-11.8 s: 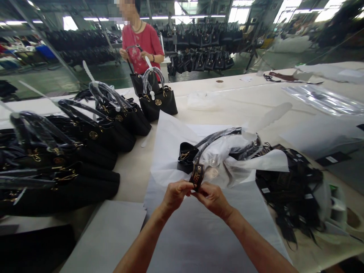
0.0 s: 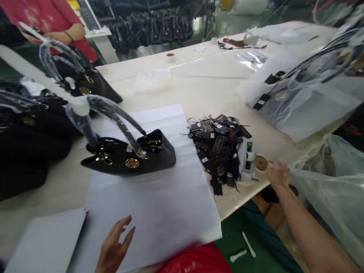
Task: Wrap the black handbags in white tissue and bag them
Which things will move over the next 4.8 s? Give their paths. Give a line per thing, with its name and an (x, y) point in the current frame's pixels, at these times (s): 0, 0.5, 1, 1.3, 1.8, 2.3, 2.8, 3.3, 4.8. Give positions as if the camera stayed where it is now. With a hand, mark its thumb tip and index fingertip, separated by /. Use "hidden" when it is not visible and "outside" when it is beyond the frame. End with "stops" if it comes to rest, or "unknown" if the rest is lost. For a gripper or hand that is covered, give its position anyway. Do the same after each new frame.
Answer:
white tissue sheet: (148, 186) (148, 186) (148, 186) (144, 195) (133, 207) (122, 174) (121, 163) (130, 163) (151, 141)
left hand: (132, 231)/(132, 220) (141, 246)/(146, 227) (123, 271)/(123, 253) (134, 258)/(138, 243) (115, 216)/(123, 213) (93, 151)/(97, 156) (123, 163)/(122, 150) (134, 155)/(131, 135) unknown
right hand: (268, 166)/(267, 165) (169, 252)/(163, 249) (165, 250)/(158, 237) (162, 253)/(157, 231) (148, 227)/(137, 211) (117, 166)/(109, 149) (122, 141)/(121, 137) (156, 121)/(156, 118) (149, 117)/(151, 115)

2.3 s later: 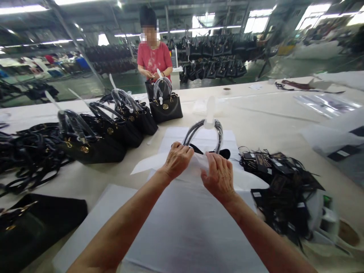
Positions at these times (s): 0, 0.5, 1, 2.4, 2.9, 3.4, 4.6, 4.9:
white tissue sheet: (196, 174) (192, 165) (197, 169) (199, 155) (198, 151) (199, 161) (196, 163) (197, 165)
left hand: (191, 150)/(190, 155) (199, 166)/(204, 156) (201, 162)/(206, 146) unknown
right hand: (206, 167)/(207, 153) (209, 149)/(207, 146) (251, 144)/(249, 141) (203, 133)/(204, 132) (202, 132)/(201, 132) unknown

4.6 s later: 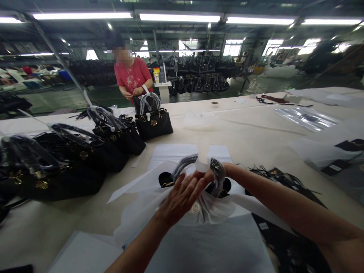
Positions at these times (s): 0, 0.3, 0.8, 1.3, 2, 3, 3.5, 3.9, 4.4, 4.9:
white tissue sheet: (191, 203) (193, 204) (193, 206) (194, 207) (194, 208) (202, 203) (205, 202) (199, 202) (194, 200) (192, 198)
strip of clear tape: hidden hidden hidden hidden hidden outside outside (278, 267) (192, 205) (191, 192)
left hand: (192, 191)/(203, 182) (190, 187)/(195, 185) (187, 187)/(189, 186) (192, 198)/(197, 199) (190, 202)/(193, 202) (190, 210)/(200, 202) (191, 212)/(201, 202) (187, 208)/(196, 195) (186, 210)/(192, 197) (186, 210)/(191, 199)

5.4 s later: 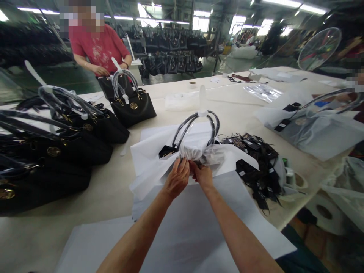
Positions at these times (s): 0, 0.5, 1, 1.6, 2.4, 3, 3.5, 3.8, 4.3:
black handbag with gold emblem: (192, 162) (192, 162) (192, 162) (202, 168) (200, 185) stops
white tissue sheet: (192, 162) (192, 164) (194, 164) (209, 169) (198, 187) stops
black hang tag with string: hidden hidden hidden hidden hidden hidden hidden (268, 193) (262, 198)
left hand: (188, 173)/(190, 164) (185, 175)/(192, 164) (190, 164)/(196, 152) (206, 124)/(196, 127) (221, 168)/(192, 144) (213, 225)/(203, 207) (288, 239)/(250, 200) (277, 237)/(271, 239) (275, 242)/(264, 235)
right hand: (190, 162)/(193, 175) (190, 161)/(190, 156) (200, 175)/(198, 171) (250, 189)/(244, 185) (246, 176)/(245, 172) unknown

